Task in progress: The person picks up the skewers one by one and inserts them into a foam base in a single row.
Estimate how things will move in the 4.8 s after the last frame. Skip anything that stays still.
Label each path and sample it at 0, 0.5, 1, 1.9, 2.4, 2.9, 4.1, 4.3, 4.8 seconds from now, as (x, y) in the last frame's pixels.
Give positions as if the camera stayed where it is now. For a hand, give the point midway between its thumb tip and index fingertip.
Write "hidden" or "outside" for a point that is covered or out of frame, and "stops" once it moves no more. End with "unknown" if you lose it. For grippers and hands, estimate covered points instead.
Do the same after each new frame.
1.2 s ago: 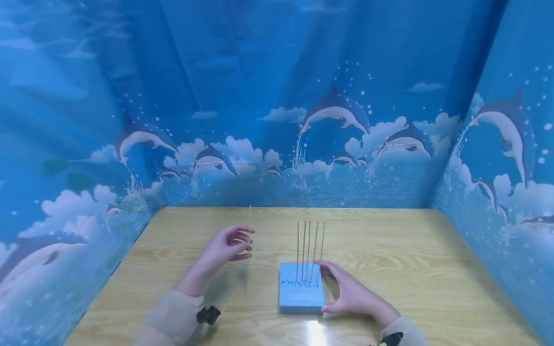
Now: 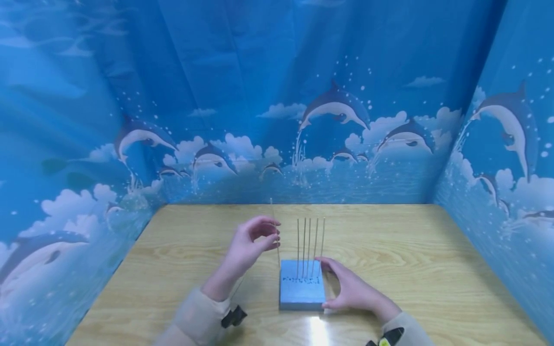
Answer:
thin wooden skewer: (276, 235) (288, 245) (292, 248) stops
left hand: (278, 232) (290, 240) (294, 244) (294, 247) (294, 250) (295, 250) (269, 239) (258, 239) (241, 241)

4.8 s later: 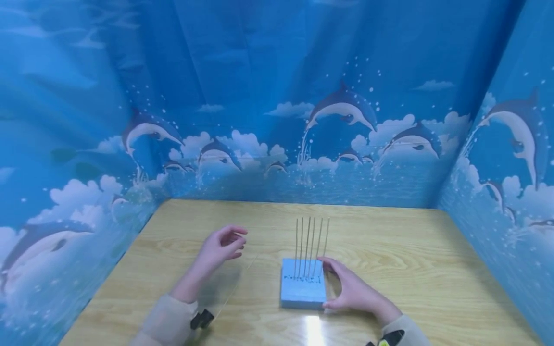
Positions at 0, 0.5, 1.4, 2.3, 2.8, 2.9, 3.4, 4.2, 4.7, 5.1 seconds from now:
thin wooden skewer: (234, 288) (234, 288) (234, 288) (234, 288) (234, 288) (234, 288) (234, 288) (234, 286) (232, 286) (230, 277)
left hand: (245, 238) (244, 248) (237, 266) (238, 272) (239, 275) (239, 275) (242, 279) (238, 279) (237, 275) (238, 266)

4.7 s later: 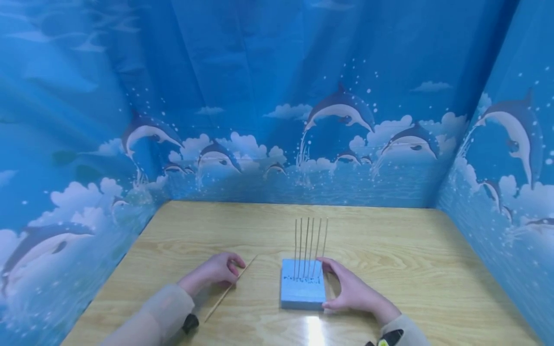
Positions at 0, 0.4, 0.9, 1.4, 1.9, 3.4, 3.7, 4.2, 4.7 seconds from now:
thin wooden skewer: (232, 286) (230, 278) (243, 266) (251, 251) (257, 237) (287, 245) stops
left hand: (237, 276) (238, 267) (247, 251) (252, 239) (257, 231) (287, 242) stops

